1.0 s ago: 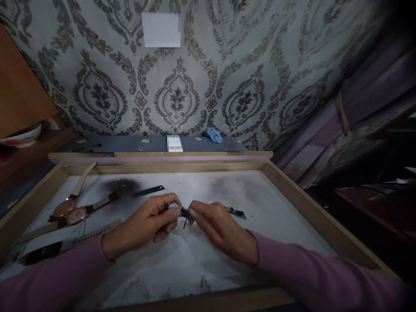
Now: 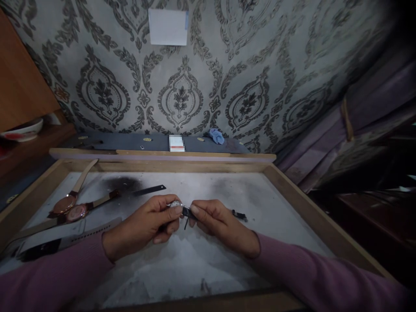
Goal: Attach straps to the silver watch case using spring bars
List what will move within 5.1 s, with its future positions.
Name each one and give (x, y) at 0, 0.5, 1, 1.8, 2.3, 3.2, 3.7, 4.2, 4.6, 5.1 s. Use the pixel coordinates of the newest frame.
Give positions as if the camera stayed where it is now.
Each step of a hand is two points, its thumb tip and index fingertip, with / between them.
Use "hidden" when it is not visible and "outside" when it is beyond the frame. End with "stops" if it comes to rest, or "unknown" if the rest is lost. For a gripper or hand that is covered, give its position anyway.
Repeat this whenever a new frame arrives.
silver watch case: (176, 205) (176, 205) (177, 206) (178, 205) (177, 206) (177, 207) (178, 210) (177, 215) (176, 208) (179, 214)
long black watch strap: (187, 211) (187, 211) (188, 213) (189, 213) (188, 213) (188, 215) (189, 218) (188, 222) (187, 216) (188, 221)
left hand: (188, 206)/(182, 218) (189, 207)/(181, 217) (187, 207)/(183, 218) (187, 208)/(183, 221) (189, 209)/(182, 220) (190, 211)/(183, 222) (189, 215)/(181, 228) (193, 221)/(182, 230) (189, 213)/(181, 224) (193, 220)/(181, 230)
right hand: (190, 207)/(193, 228) (191, 205)/(194, 228) (192, 208)/(195, 229) (193, 209)/(197, 229) (192, 209)/(197, 229) (188, 213)/(199, 230) (189, 217)/(200, 232) (193, 223)/(201, 237) (188, 211)/(195, 232) (195, 222)/(199, 235)

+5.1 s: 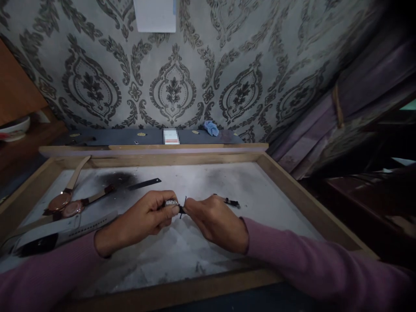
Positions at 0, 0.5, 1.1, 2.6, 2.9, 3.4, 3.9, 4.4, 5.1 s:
silver watch case: (172, 203) (171, 199) (172, 198) (169, 192) (168, 191) (169, 194) (171, 198) (171, 198) (173, 194)
long black watch strap: (182, 210) (181, 207) (183, 201) (189, 193) (189, 192) (185, 199) (182, 203) stops
thin metal spring bar tool: (185, 199) hidden hidden (205, 184) (205, 181) (197, 198) (181, 198) (186, 197) (182, 198)
left hand: (185, 208)/(175, 218) (181, 199)/(175, 211) (177, 205)/(184, 199) (177, 194)/(170, 208) (177, 195)/(168, 208) (178, 197)/(170, 209) (178, 202)/(173, 213) (178, 203)/(170, 215) (179, 196)/(177, 211)
right hand: (189, 210)/(193, 222) (182, 204)/(191, 217) (182, 196)/(189, 214) (199, 165)/(201, 183) (200, 164)/(200, 180) (186, 186)/(193, 202) (184, 198)/(182, 213) (186, 196)/(190, 209) (184, 202)/(189, 216)

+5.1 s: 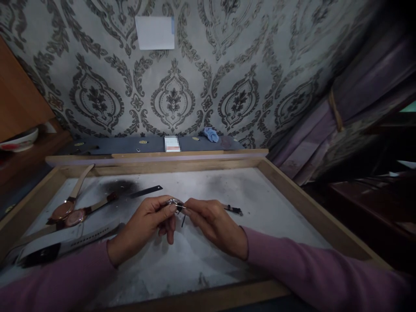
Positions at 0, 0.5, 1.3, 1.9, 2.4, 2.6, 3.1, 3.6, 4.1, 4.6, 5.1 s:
left hand: (180, 204)/(179, 219) (180, 203)/(175, 219) (178, 207)/(171, 218) (177, 207)/(173, 217) (178, 208)/(173, 218) (178, 208)/(174, 217) (177, 208)/(173, 218) (175, 206)/(172, 220) (176, 206)/(170, 219) (176, 213)/(169, 226) (177, 214)/(167, 225)
right hand: (185, 210)/(190, 224) (183, 208)/(189, 222) (187, 204)/(189, 217) (185, 212)/(174, 212) (184, 211)/(177, 217) (184, 210)/(177, 218) (185, 208)/(188, 222) (183, 205)/(188, 222) (183, 204)/(193, 222) (185, 213)/(197, 224) (186, 215)/(197, 227)

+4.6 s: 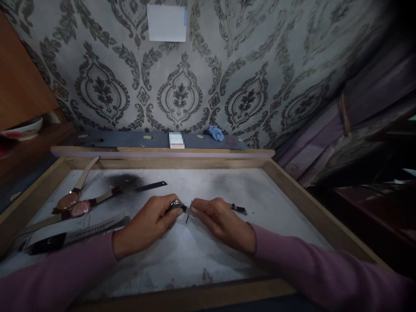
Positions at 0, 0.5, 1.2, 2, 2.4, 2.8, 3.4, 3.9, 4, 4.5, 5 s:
silver watch case: (177, 204) (177, 204) (177, 208) (177, 203) (175, 210) (172, 200) (170, 194) (167, 186) (169, 186) (186, 175) (210, 202)
long black watch strap: (188, 210) (188, 211) (188, 214) (187, 208) (187, 216) (187, 204) (191, 197) (179, 180) (184, 181) (193, 199) (205, 208)
thin metal spring bar tool: (192, 204) (191, 204) (191, 204) (191, 205) (191, 205) (196, 199) (204, 191) (206, 179) (204, 182) (197, 200) (217, 199)
left hand: (183, 209)/(175, 221) (184, 210)/(174, 221) (185, 214)/(175, 225) (183, 206)/(173, 217) (185, 219)/(175, 228) (183, 206)/(172, 215) (178, 201)/(170, 209) (173, 193)/(165, 200) (175, 194)/(167, 201) (198, 179)/(191, 185) (215, 210)/(201, 218)
right hand: (192, 209)/(204, 221) (192, 211)/(204, 224) (195, 215)/(202, 227) (190, 206)/(205, 219) (196, 217)/(201, 230) (193, 200)/(203, 215) (203, 185)/(204, 197) (206, 180)/(202, 189) (205, 181)/(199, 189) (194, 202)/(193, 208) (217, 196)/(215, 207)

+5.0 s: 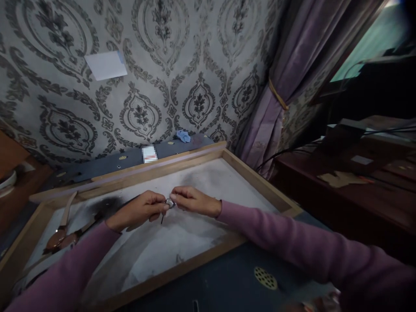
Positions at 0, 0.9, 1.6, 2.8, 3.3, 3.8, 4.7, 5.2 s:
long black watch strap: (164, 208) (169, 204) hidden hidden hidden (151, 216) stops
short black buckle strap: (200, 199) (200, 199) (197, 197) (198, 200) (192, 201) (198, 193) (200, 189) (199, 188)
thin metal spring bar tool: (172, 198) (202, 185) (203, 190) (204, 192) (194, 195) hidden hidden hidden
left hand: (171, 207)/(164, 216) (170, 207)/(167, 214) (181, 200)/(186, 199) (192, 198)/(192, 197) (190, 202)/(186, 200) (186, 204)/(189, 208) (184, 204)/(191, 210) (192, 192)/(189, 198)
right hand: (168, 197)/(175, 204) (201, 186)/(202, 191) (200, 199)/(201, 196) (198, 199)/(198, 200) (188, 204)/(192, 206) (195, 192)/(197, 196) (196, 188)/(199, 190) (196, 186)/(197, 189)

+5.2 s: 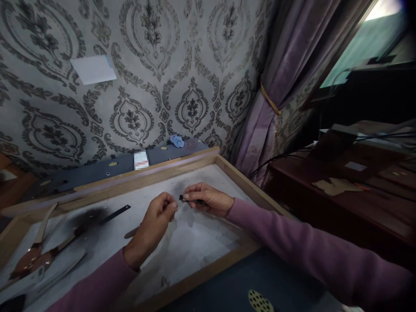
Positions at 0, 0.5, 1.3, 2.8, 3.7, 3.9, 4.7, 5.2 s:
left hand: (178, 203)/(175, 210) (178, 201)/(174, 200) (178, 200)/(174, 199) (177, 197)/(172, 198) (181, 206)/(181, 198) (181, 205)/(180, 199) (180, 207)/(179, 199) (178, 206)/(178, 201)

